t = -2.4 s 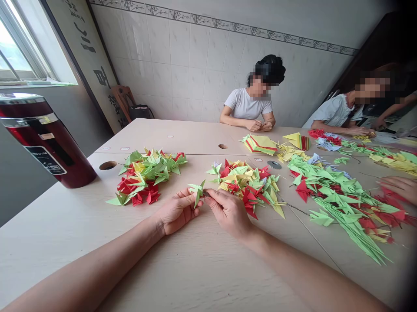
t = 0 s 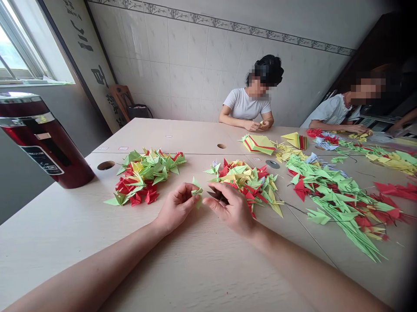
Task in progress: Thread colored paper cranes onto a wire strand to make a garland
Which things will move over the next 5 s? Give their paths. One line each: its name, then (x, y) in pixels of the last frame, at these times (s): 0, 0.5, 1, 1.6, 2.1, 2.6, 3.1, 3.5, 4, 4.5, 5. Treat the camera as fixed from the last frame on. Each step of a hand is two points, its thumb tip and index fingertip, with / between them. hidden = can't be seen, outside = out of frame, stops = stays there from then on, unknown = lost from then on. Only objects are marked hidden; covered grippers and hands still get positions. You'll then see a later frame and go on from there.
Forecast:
small black thread snips: (218, 195) (263, 159) (218, 197) (215, 202) (213, 199) (213, 193) (214, 197) (213, 199) (213, 200) (213, 199) (219, 192)
light green paper crane: (197, 192) (251, 157) hidden hidden hidden hidden hidden hidden hidden hidden hidden
light green paper crane: hidden hidden hidden (178, 179) (193, 182) (200, 192) (199, 194) (194, 190) (195, 191) (196, 191) (187, 186)
light green paper crane: hidden hidden hidden hidden (180, 186) (172, 181) (176, 183) stops
left hand: (201, 196)/(199, 194) (202, 201)/(203, 190) (171, 185)/(178, 174) (171, 181)/(180, 174) (188, 186)/(186, 176) (178, 180)/(178, 174) (200, 194)/(196, 193) (195, 190)/(195, 184) (197, 193)/(196, 186) (198, 194)/(196, 187) (193, 189)/(191, 181)
right hand: (206, 200)/(207, 186) (252, 153)/(253, 153) (212, 195)/(207, 193) (211, 201)/(206, 201) (206, 200)/(205, 184) (203, 193)/(202, 189) (203, 199)/(203, 191) (206, 198)/(201, 192) (206, 198)/(201, 192) (207, 198)/(202, 193) (211, 193)/(209, 185)

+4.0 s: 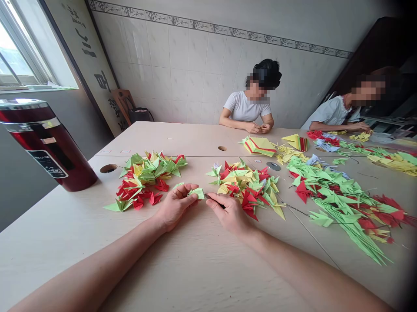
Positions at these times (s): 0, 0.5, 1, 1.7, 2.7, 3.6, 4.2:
small black thread snips: (216, 202) (216, 201) (221, 194) (214, 203) (219, 203) (213, 201) (212, 200)
light green paper crane: (197, 193) (198, 194) (190, 189) (199, 197) (202, 201) (198, 196) (200, 196)
left hand: (200, 195)/(198, 188) (200, 196)/(198, 189) (196, 191)/(193, 184) (205, 204)/(201, 189) (204, 205)/(207, 192) (204, 199)/(205, 197) (205, 201)/(207, 200)
right hand: (208, 201)/(203, 195) (210, 200)/(204, 195) (213, 195)/(211, 187) (209, 202)/(203, 197) (212, 202)/(207, 196) (208, 203)/(202, 194) (209, 200)/(204, 196)

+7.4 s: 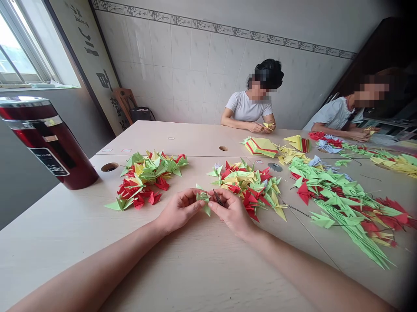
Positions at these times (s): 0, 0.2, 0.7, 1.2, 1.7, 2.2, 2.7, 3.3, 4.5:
light green paper crane: (204, 201) (203, 201) (203, 196) (196, 189) (197, 191) (198, 193) (198, 192) (198, 193) (202, 195)
left hand: (205, 203)/(209, 198) (208, 202)/(209, 199) (208, 200)/(206, 191) (197, 189)/(195, 192) (200, 193)/(199, 192) (200, 195)/(200, 194) (201, 195)/(202, 193) (200, 193)/(197, 192) (203, 201)/(204, 194)

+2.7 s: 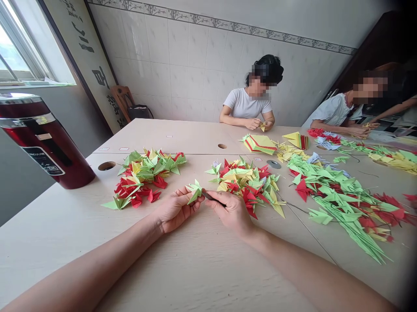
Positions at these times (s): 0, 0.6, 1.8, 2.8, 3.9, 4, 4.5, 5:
small black thread snips: (213, 199) (215, 198) (216, 201) (255, 169) (208, 216) stops
left hand: (199, 193)/(199, 191) (198, 192)/(195, 190) (201, 199)/(202, 193) (191, 193)/(197, 186) (170, 186)/(172, 184) (170, 187)/(174, 180) (171, 185)/(172, 178) (173, 181)/(174, 166)
right hand: (207, 201)/(200, 192) (208, 200)/(204, 191) (208, 203)/(207, 192) (245, 166)/(244, 160) (207, 216)/(198, 215) stops

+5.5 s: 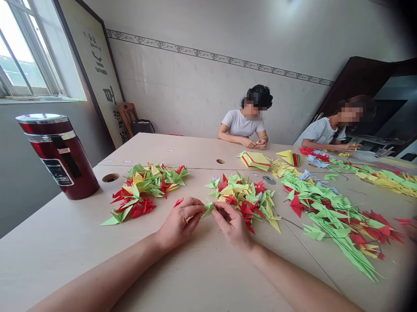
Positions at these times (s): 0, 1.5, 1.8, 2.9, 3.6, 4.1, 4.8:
small black thread snips: (223, 214) (208, 213) (208, 214) (208, 213) (217, 214) (209, 216) (205, 219)
light green paper crane: (208, 209) (200, 214) (200, 215) (200, 216) (202, 211) (200, 210) (202, 216)
left hand: (200, 215)/(209, 213) (190, 215)/(205, 213) (190, 216)/(205, 213) (192, 217)/(204, 213) (201, 207)/(199, 214) (200, 202)/(196, 216) (204, 207)/(194, 222)
right hand: (214, 212)/(210, 207) (209, 217)/(204, 211) (209, 217)/(204, 212) (210, 217)/(204, 211) (211, 214)/(207, 206) (209, 220)/(204, 210) (207, 222)/(203, 214)

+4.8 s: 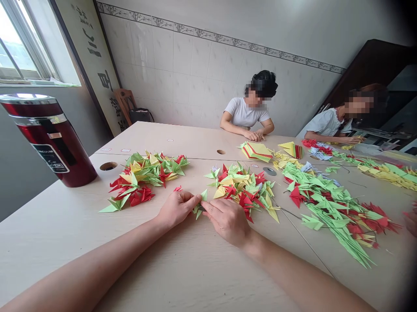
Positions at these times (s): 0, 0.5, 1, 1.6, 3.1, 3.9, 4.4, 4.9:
small black thread snips: (203, 208) (203, 208) (204, 208) hidden (215, 211) (257, 177) (239, 192) (223, 205)
red paper crane: (178, 189) (178, 189) (178, 189) (178, 189) (178, 189) (178, 192) (194, 193) (200, 201)
left hand: (202, 197)/(193, 211) (202, 196)/(195, 212) (203, 196)/(193, 211) (202, 197)/(192, 211) (201, 209)/(204, 196) (181, 194)/(188, 182) (195, 190)/(193, 182) (203, 202)/(199, 189)
right hand: (205, 210)/(201, 203) (206, 209)/(201, 204) (207, 209)/(201, 204) (205, 211)/(200, 206) (206, 212)/(203, 205) (247, 172)/(246, 172) (228, 188)/(224, 186) (210, 204)/(209, 201)

